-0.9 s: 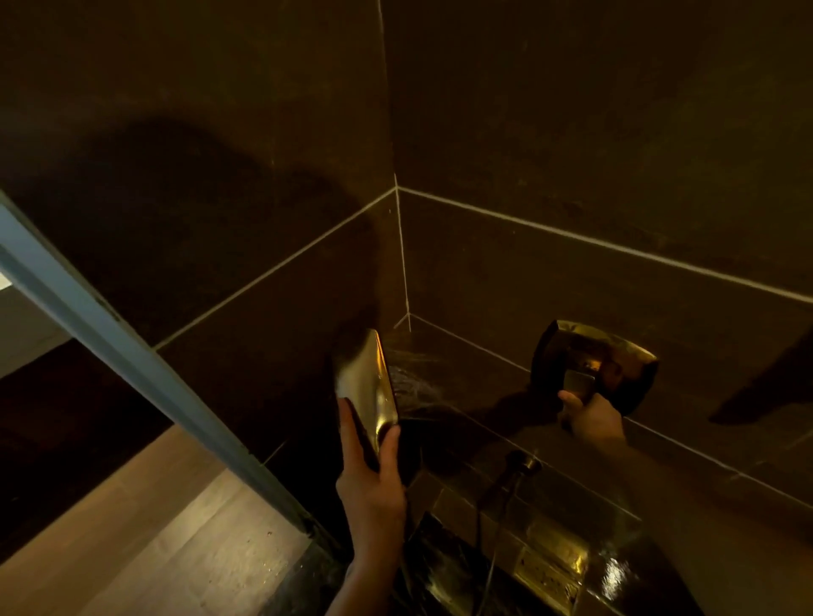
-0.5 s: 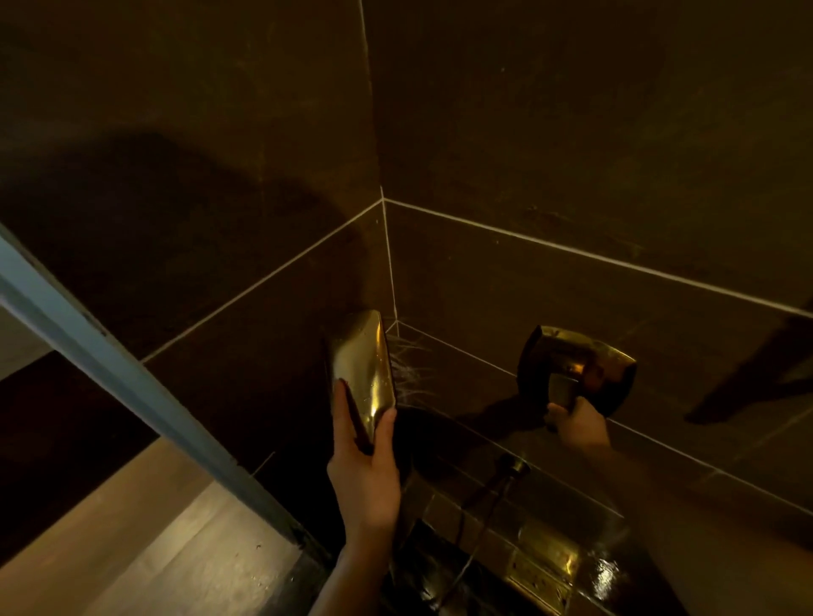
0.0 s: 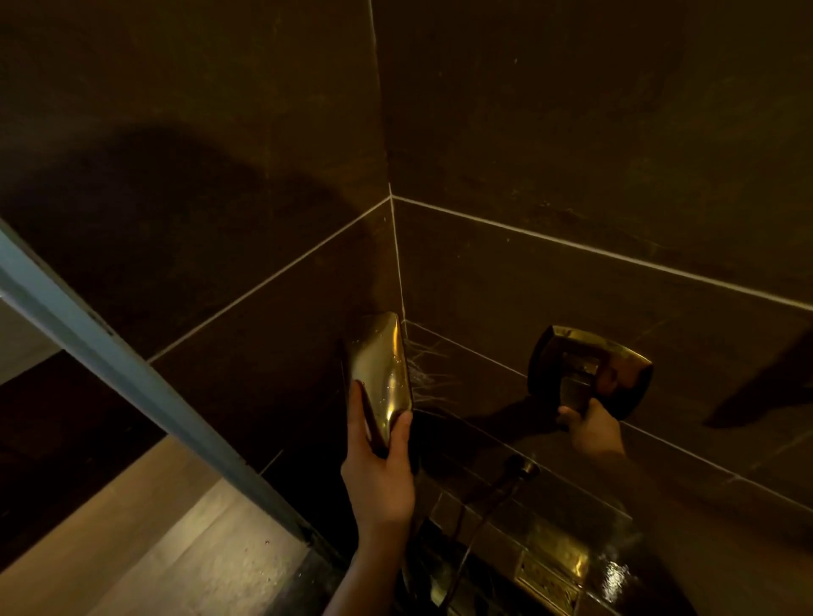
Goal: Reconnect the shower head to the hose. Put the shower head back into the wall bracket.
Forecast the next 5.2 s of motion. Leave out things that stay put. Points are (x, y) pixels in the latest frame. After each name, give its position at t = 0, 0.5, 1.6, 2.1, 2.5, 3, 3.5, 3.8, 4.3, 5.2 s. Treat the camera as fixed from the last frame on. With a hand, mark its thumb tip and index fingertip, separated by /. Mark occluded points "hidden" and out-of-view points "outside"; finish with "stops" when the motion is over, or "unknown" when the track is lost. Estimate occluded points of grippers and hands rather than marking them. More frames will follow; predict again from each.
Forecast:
metal handheld shower head with hose: (380, 378) (373, 388) outside hidden hidden hidden hidden hidden hidden hidden
metal faucet lever: (575, 392) (574, 395) outside outside outside hidden hidden hidden hidden hidden
left hand: (410, 411)/(351, 375) (398, 421)/(343, 384) outside unknown
right hand: (563, 406)/(570, 409) (572, 420)/(574, 409) outside unknown

